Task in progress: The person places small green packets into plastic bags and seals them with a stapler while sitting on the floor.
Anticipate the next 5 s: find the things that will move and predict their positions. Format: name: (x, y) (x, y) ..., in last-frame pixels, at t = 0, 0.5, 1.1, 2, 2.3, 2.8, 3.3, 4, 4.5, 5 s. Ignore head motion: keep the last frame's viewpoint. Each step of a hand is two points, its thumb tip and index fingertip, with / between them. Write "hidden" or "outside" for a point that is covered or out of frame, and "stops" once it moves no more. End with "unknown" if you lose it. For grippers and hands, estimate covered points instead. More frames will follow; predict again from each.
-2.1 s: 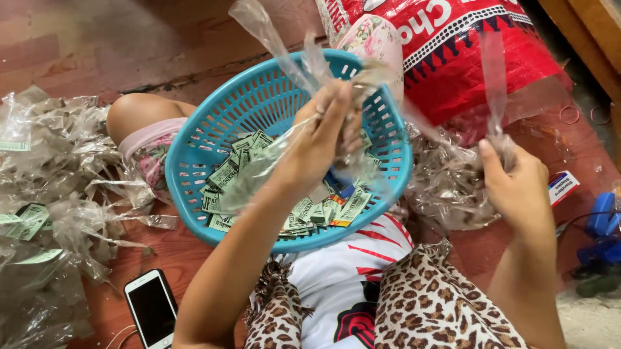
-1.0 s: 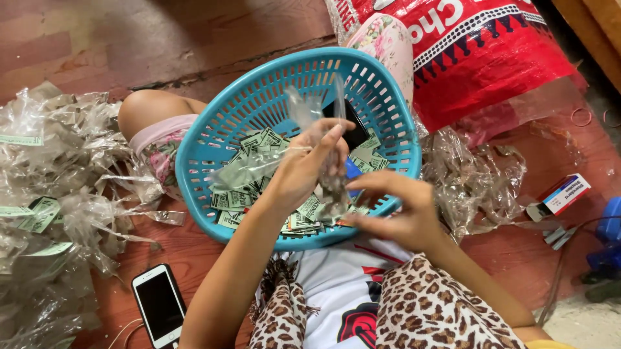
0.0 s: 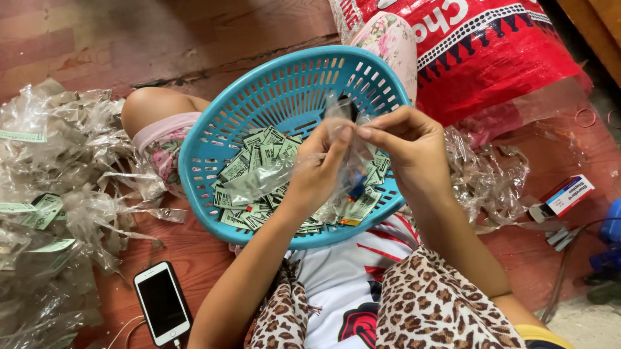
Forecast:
green printed paper label: hidden hidden hidden hidden hidden hidden (291, 155) (325, 155) (321, 143) (326, 126)
bunch of small clear filled plastic bags: (344, 160) (344, 166) (345, 185) (280, 154) (222, 171) (234, 166) (242, 170) (255, 168) (298, 172) (304, 179)
left hand: (351, 128)/(363, 126) (367, 141)/(375, 150) (353, 186)/(376, 202) (270, 126)/(271, 111) (185, 130)/(197, 121) (212, 132)/(219, 122) (223, 137)/(229, 129) (249, 142)/(252, 132) (296, 150)/(302, 144) (299, 147)/(301, 141)
right hand: (357, 134)/(370, 122) (348, 139)/(361, 130) (349, 186)/(352, 170) (270, 103)/(270, 86) (295, 176)/(319, 162) (295, 151)/(295, 149) (297, 164)/(302, 152) (321, 166)/(322, 168) (301, 155)/(322, 148) (315, 126)/(331, 115)

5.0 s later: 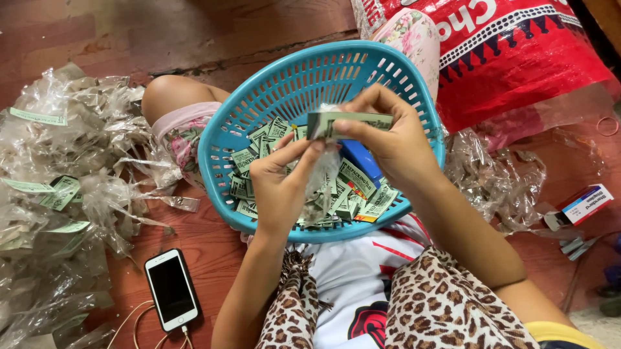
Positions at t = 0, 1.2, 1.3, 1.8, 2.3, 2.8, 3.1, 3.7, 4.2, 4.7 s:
blue stapler: (361, 160) (386, 102) (385, 102) (381, 107) (413, 108) (407, 119) (423, 115) (412, 123) (394, 124) (390, 117)
green printed paper label: (347, 124) (352, 129) (351, 131) (349, 129) (366, 151) (357, 128) (353, 131) (358, 134) (357, 135) (350, 142)
bunch of small clear filled plastic bags: (322, 176) (338, 140) (338, 140) (335, 141) (353, 146) (350, 150) (348, 146) (347, 146) (346, 151) (333, 164)
left hand: (318, 144)/(321, 139) (336, 143)/(338, 144) (336, 143)/(338, 143) (335, 142)/(336, 141) (343, 150)/(344, 155) (343, 150)/(349, 146) (336, 150)/(341, 144) (339, 151)/(340, 143) (343, 145)/(346, 151) (343, 161)/(344, 157)
right hand: (337, 124)/(353, 113) (420, 53)/(381, 73) (414, 51)/(374, 75) (422, 65)/(388, 75) (470, 61)/(431, 51) (475, 71)/(425, 86) (498, 93)/(437, 96) (480, 101)/(423, 100) (455, 85)/(398, 99) (436, 68)/(384, 102)

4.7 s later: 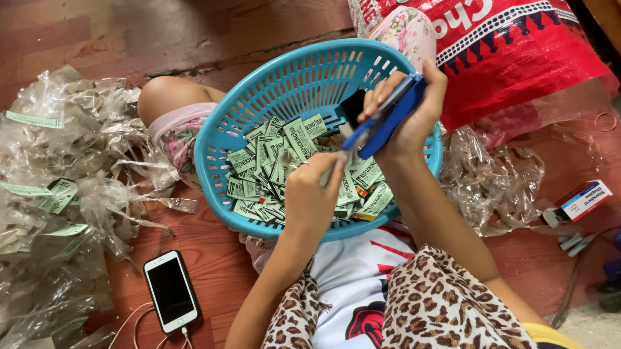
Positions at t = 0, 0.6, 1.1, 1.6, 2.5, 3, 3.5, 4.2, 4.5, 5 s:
blue stapler: (386, 114) (350, 161) stops
black hole punch: (353, 107) (352, 111) (364, 95) (338, 134) (381, 127) stops
green printed paper label: (347, 141) (262, 120) (302, 134) (310, 128) (341, 103) stops
bunch of small clear filled plastic bags: (330, 163) (281, 170) (292, 184) (297, 170) (341, 149) stops
bunch of small clear filled plastic bags: hidden hidden hidden hidden hidden (469, 166) (544, 155) (510, 130) (383, 109) (377, 125)
left hand: (340, 160)/(341, 156) (251, 146)/(264, 144) (277, 141)/(287, 149) (296, 139)/(300, 132) (256, 126)/(219, 103) (296, 140)/(287, 114) (325, 150)/(326, 130) (462, 158)/(445, 187) (398, 135)/(408, 157) (369, 123)/(375, 130)
right hand: (432, 65)/(380, 100) (340, 133)/(354, 114) (372, 119)/(387, 72) (353, 162)/(350, 116) (475, 96)/(469, 82) (442, 159)/(464, 144) (546, 163)/(531, 150) (544, 120)/(517, 99) (600, 62)/(580, 70) (412, 150)/(426, 166)

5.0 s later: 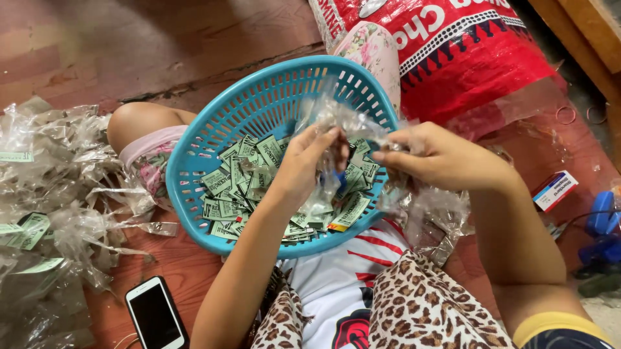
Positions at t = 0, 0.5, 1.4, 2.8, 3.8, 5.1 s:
bunch of small clear filled plastic bags: (344, 136) (346, 166) (348, 138) (318, 133) (324, 140) (324, 136)
left hand: (337, 134)/(344, 140) (359, 146)/(372, 161) (363, 151)/(370, 137) (344, 137)/(356, 153) (352, 141)/(369, 144) (345, 142)/(356, 138)
right hand: (378, 157)/(393, 172) (372, 183)/(405, 177) (386, 143)/(379, 152) (432, 105)/(415, 133) (453, 97)/(441, 125) (498, 98)/(506, 99)

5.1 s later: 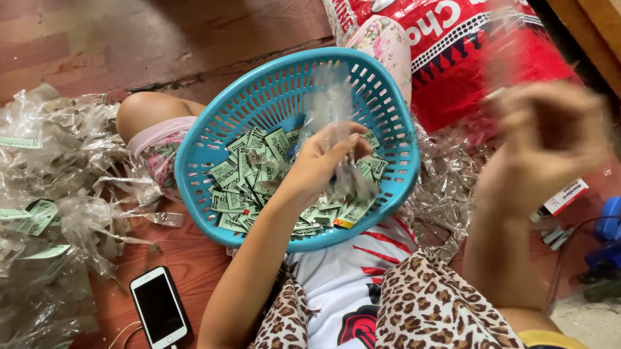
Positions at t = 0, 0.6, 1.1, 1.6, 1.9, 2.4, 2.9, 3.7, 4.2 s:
green printed paper label: (318, 109) (318, 109) hidden hidden hidden hidden hidden (300, 102) (294, 122)
bunch of small clear filled plastic bags: (277, 170) (277, 170) (277, 170) (277, 170) (277, 170) (277, 170) (277, 170) (295, 155) (291, 159)
bunch of small clear filled plastic bags: (335, 131) (360, 147) (350, 143) (356, 148) (353, 143) (359, 153) (353, 158) (188, 157) (212, 145)
left hand: (356, 138)/(367, 134) (380, 156)/(391, 148) (366, 131)/(371, 138) (370, 141)/(376, 139) (353, 126)/(366, 127) (356, 134)/(370, 132) (352, 134)/(353, 126) (164, 126)/(179, 129) (194, 111)/(204, 117)
right hand: (517, 97)/(525, 98) (410, 138)/(414, 116) (370, 152)/(382, 129) (376, 122)/(394, 102) (389, 122)/(406, 107) (372, 126)/(387, 100) (356, 126)/(369, 117) (322, 118)/(305, 83) (307, 123)/(305, 113)

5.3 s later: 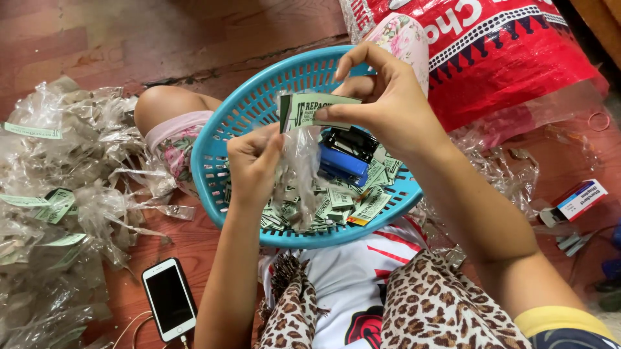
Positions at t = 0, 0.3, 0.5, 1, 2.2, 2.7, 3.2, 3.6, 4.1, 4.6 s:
blue stapler: (342, 165) (342, 165) (342, 165) (329, 143) (375, 101) (372, 101) (325, 153) (349, 168) stops
green printed paper label: (316, 111) (309, 114) (290, 116) (246, 117) (349, 126) (343, 130) (248, 86) (300, 117) stops
bunch of small clear filled plastic bags: (303, 170) (305, 173) (294, 174) (269, 175) (336, 175) (341, 177) (295, 145) (332, 160) stops
bunch of small clear filled plastic bags: (293, 170) (298, 172) (287, 173) (262, 173) (334, 176) (339, 177) (293, 144) (327, 163) stops
bunch of small clear filled plastic bags: hidden hidden hidden hidden hidden hidden hidden (496, 169) (498, 171) (545, 132)
left hand: (281, 132)/(276, 156) (304, 131)/(291, 144) (283, 132)/(255, 172) (252, 128)/(235, 181) (335, 146)/(332, 152) (338, 161)/(331, 153) (233, 116)/(242, 146) (268, 129)/(272, 132) (259, 137)/(276, 164) (301, 152)/(293, 161)
right hand: (317, 114)/(342, 80) (310, 115)/(340, 78) (316, 95)/(323, 87) (347, 153)/(329, 120) (411, 51)/(364, 81) (386, 53)/(392, 57) (304, 158)/(324, 145) (492, 135)/(499, 142) (479, 167)/(484, 172) (577, 141)/(555, 131)

